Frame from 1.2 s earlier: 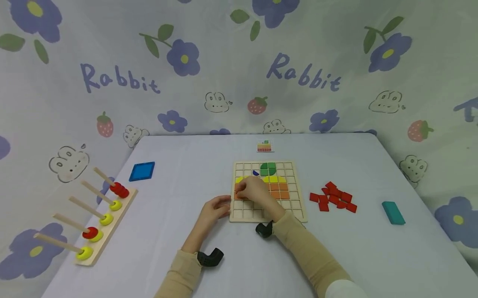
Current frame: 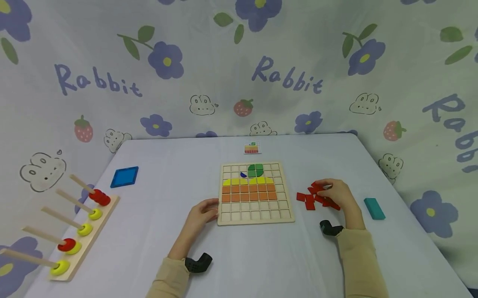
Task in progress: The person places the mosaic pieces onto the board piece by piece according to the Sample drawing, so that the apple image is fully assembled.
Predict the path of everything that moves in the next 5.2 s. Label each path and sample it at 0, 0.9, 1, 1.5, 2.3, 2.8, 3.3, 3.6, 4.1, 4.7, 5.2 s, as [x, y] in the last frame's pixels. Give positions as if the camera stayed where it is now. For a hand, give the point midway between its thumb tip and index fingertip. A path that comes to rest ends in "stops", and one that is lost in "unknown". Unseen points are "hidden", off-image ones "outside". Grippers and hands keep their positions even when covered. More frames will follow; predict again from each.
red square tile: [319, 188] [264, 183] [252, 186] [233, 197] [226, 205] stops
right hand: [314, 188] [259, 180] [248, 184] [227, 194] [221, 204] [220, 208] [220, 206] [233, 192] [281, 171] [316, 178] [313, 183]

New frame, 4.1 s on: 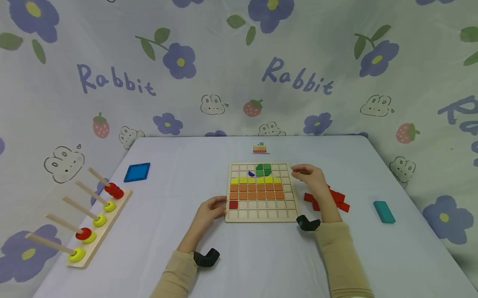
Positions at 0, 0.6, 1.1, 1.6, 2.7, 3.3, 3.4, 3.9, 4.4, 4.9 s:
red square tile: [325, 187] [325, 187] [324, 186] [317, 179] [245, 202] stops
right hand: [289, 170] [325, 179] [322, 184] [317, 175] [240, 199] [237, 202] [237, 202] [238, 202] [272, 184] [327, 183]

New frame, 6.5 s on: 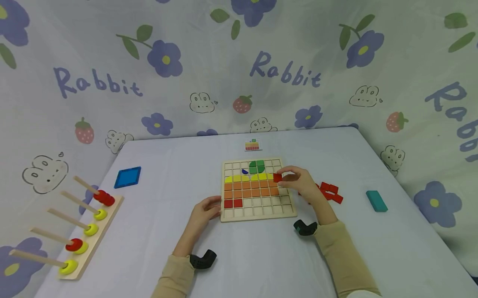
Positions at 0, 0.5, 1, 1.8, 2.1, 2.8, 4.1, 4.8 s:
red square tile: [278, 177] [256, 194] [248, 201] stops
red square tile: [333, 189] [333, 189] [333, 189] [333, 189] [333, 189] hidden [334, 187] [292, 178]
right hand: [274, 178] [249, 195] [242, 206] [242, 209] [246, 200] [298, 171] [330, 187] [289, 176]

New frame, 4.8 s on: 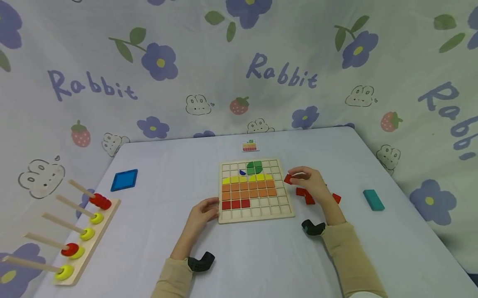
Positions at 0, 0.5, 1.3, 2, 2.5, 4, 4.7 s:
red square tile: [289, 179] [257, 196] [254, 202] stops
red square tile: [321, 186] [321, 186] [321, 186] [321, 186] [321, 186] [289, 183] [263, 201]
right hand: [286, 176] [252, 192] [250, 200] [295, 175] [323, 173] [287, 180] [258, 199]

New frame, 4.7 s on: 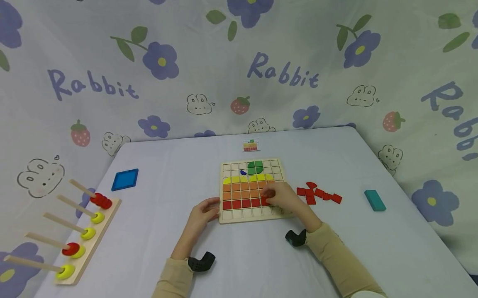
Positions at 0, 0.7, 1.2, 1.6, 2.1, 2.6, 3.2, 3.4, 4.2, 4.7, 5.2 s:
red square tile: [320, 193] [320, 193] [320, 193] [319, 190] [303, 187] [275, 198] stops
right hand: [259, 199] [290, 186] [316, 187] [314, 191] [298, 184] [269, 195] [269, 199] [272, 196] [336, 188] [326, 199] [322, 199]

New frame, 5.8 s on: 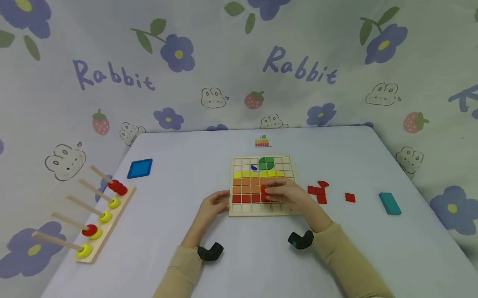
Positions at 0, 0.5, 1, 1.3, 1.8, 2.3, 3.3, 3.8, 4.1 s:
red quarter-circle tile: [264, 191] [235, 206] stops
red square tile: [312, 190] [312, 190] [312, 190] [312, 190] [312, 189] [312, 189] [247, 206] stops
right hand: [261, 187] [232, 205] [232, 208] [236, 202] [292, 182] [306, 189] [243, 205] [241, 207] [258, 195]

